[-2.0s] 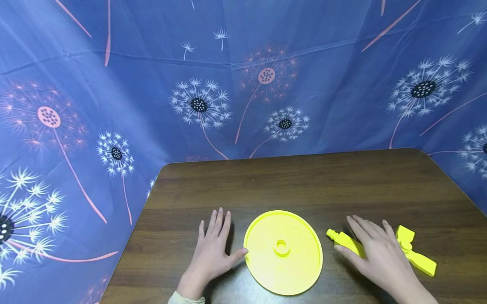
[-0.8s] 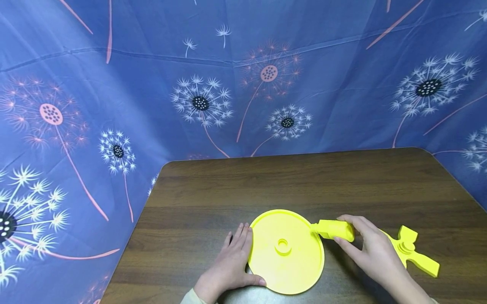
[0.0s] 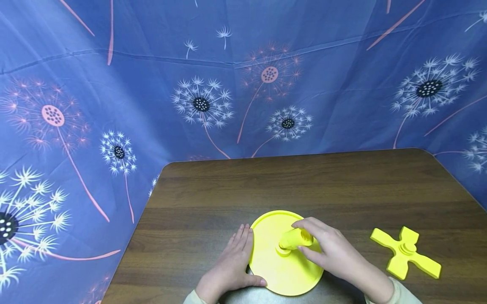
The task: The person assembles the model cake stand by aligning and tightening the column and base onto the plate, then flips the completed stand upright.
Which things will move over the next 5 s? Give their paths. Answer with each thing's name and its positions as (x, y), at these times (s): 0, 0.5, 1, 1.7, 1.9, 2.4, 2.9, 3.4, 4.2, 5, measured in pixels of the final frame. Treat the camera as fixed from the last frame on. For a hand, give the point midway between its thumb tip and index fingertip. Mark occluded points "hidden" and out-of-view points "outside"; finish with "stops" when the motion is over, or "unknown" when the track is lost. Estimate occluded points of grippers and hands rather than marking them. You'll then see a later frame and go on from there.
yellow threaded column: (294, 239) (289, 239) (285, 241) stops
right hand: (301, 240) (293, 238) (289, 238) (289, 237) (289, 238) (291, 240) (289, 235) (289, 236) (288, 241) (285, 234)

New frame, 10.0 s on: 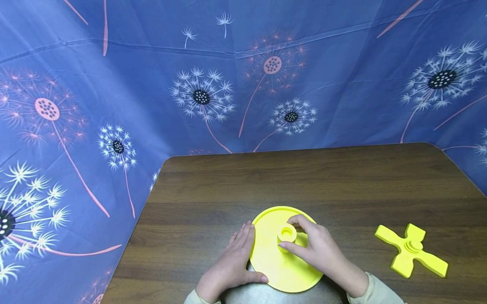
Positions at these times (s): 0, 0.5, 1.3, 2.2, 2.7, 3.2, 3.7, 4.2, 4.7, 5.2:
right hand: (289, 239) (290, 239) (289, 234) (290, 239) (289, 233) (288, 234) (289, 236) (289, 236) (317, 231) (392, 234)

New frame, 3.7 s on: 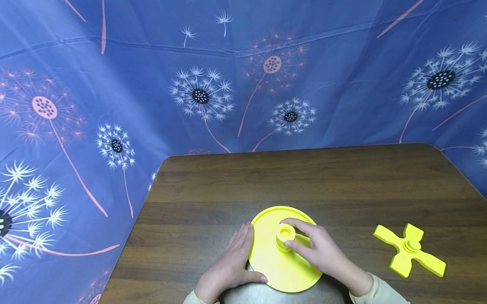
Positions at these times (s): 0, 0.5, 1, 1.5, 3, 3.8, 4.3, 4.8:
yellow cross-shaped base: (410, 247) (410, 247) (410, 247) (410, 247) (409, 248) (403, 236) (395, 232) (379, 230)
right hand: (288, 236) (288, 236) (316, 231) (390, 234) (444, 267) (438, 242) (422, 233) (403, 228)

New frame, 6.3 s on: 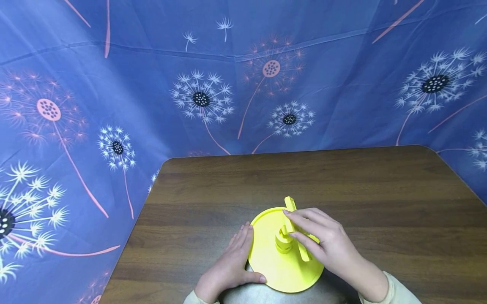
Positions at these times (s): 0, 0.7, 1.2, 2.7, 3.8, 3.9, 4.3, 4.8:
right hand: (292, 227) (269, 243) (274, 235) (300, 259) (311, 253) (306, 258) (297, 262) (314, 230)

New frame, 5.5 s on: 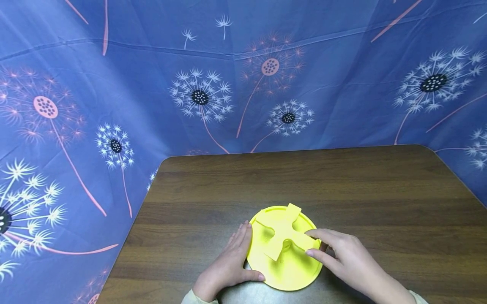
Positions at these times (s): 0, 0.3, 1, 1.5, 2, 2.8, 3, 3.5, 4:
right hand: (311, 249) (301, 257) (302, 247) (315, 228) (309, 253) (305, 258) (304, 260) (307, 262) (305, 258)

